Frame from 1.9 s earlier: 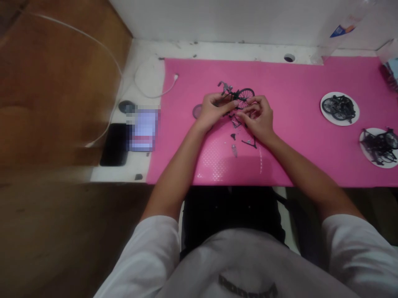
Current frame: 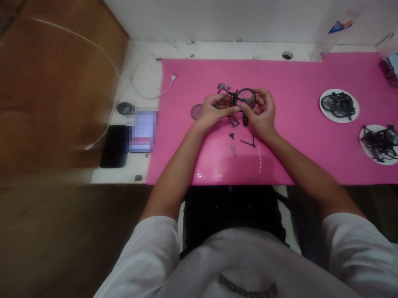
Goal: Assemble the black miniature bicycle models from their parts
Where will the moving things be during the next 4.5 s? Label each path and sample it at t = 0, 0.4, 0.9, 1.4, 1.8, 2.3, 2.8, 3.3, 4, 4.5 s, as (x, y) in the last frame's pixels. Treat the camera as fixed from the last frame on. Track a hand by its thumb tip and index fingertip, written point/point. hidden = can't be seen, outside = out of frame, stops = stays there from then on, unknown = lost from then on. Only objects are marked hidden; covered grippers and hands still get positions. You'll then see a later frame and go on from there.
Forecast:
black miniature bicycle frame with one wheel: (234, 99) (230, 93) (217, 82) (218, 81) (223, 86) (226, 89) (225, 89) (225, 88) (229, 90) (229, 91)
left hand: (241, 111)/(235, 102) (237, 105)/(230, 98) (227, 89)/(219, 88) (227, 88)/(219, 89) (233, 94)/(223, 93) (236, 98)/(226, 95) (234, 98)/(226, 95) (234, 98)/(226, 94) (239, 100)/(225, 102) (240, 100)/(225, 102)
right hand: (241, 105)/(249, 90) (247, 100)/(253, 86) (230, 126)/(230, 121) (230, 124)/(225, 123) (225, 130)/(221, 129) (226, 126)/(225, 125) (227, 122)/(226, 123) (228, 122)/(225, 122) (228, 123)/(226, 123) (228, 123)/(228, 123)

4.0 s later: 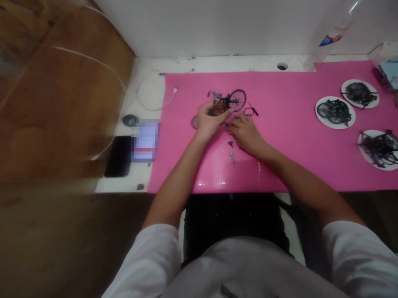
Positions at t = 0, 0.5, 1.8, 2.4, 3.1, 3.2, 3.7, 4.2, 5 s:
black miniature bicycle frame with one wheel: (226, 102) (226, 102) (231, 107) (234, 109) (234, 110) (235, 108) (237, 110) (237, 111) (232, 108)
left hand: (236, 110)/(223, 112) (237, 111)/(223, 113) (241, 115)/(231, 114) (242, 114)/(233, 115) (243, 116)/(233, 116) (244, 115)/(232, 115) (244, 119)/(235, 117) (245, 119)/(234, 118) (242, 115)/(232, 113)
right hand: (226, 131)/(225, 131) (227, 132)/(227, 131) (246, 108)/(243, 109) (247, 109)/(244, 111) (250, 106)/(245, 116) (254, 104)/(246, 112) (253, 104)/(249, 105) (255, 104)/(249, 105) (254, 106)/(251, 98)

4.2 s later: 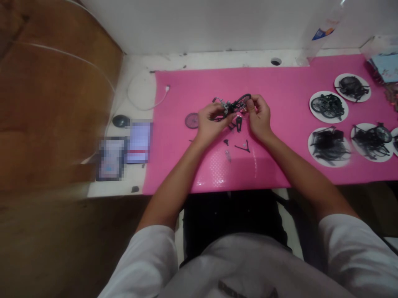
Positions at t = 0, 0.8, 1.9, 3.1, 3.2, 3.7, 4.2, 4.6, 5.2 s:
right hand: (249, 100)/(243, 101) (248, 102)/(245, 94) (239, 105)/(239, 111) (242, 104)/(239, 115) (244, 103)/(238, 115) (239, 105)/(241, 113) (239, 106)/(240, 111) (242, 103)/(238, 114) (242, 104)/(237, 116)

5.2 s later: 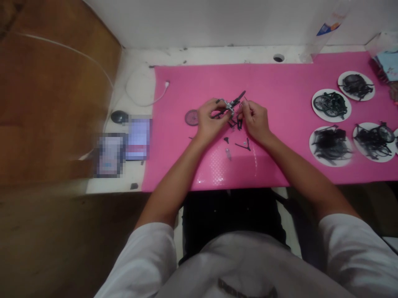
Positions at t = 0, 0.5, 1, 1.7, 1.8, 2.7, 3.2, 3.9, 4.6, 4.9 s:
left hand: (235, 110)/(229, 110) (236, 110)/(229, 110) (236, 111)/(230, 111) (234, 109)/(226, 108) (234, 110)/(226, 109) (231, 112)/(231, 108) (231, 112)/(232, 108) (228, 109)/(227, 107) (223, 110)/(227, 107) (223, 110)/(227, 107)
right hand: (243, 101)/(237, 113) (249, 99)/(244, 95) (252, 98)/(243, 93) (239, 103)/(240, 106) (240, 102)/(240, 109) (237, 106)/(237, 110) (237, 108)/(239, 111) (232, 109)/(237, 109) (235, 105)/(235, 106) (235, 103)/(238, 105)

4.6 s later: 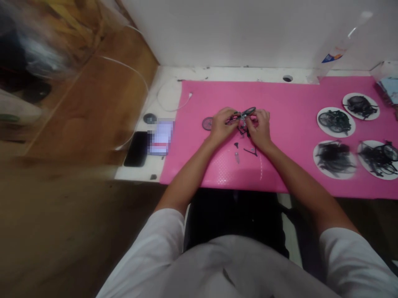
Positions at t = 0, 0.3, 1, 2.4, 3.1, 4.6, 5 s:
black miniature bicycle frame with one wheel: (241, 118) (241, 116) (242, 116) (246, 118) (243, 131) stops
left hand: (236, 119)/(240, 117) (236, 119)/(239, 117) (239, 119)/(241, 117) (247, 124)/(246, 112) stops

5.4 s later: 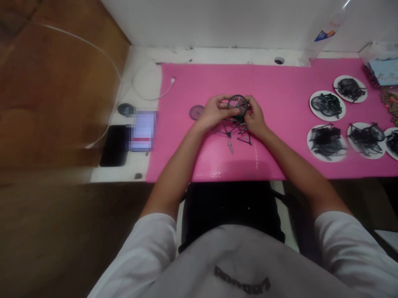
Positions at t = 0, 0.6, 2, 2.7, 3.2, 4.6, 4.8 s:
black miniature bicycle frame with one wheel: (236, 118) (236, 120) (236, 121) (235, 120) (235, 121) (224, 99) (221, 97)
left hand: (241, 112)/(236, 100) (242, 113)/(237, 101) (242, 115)/(237, 103) (241, 114)/(236, 102) (242, 116)/(238, 104) (217, 77)/(222, 89) (213, 75)/(220, 87)

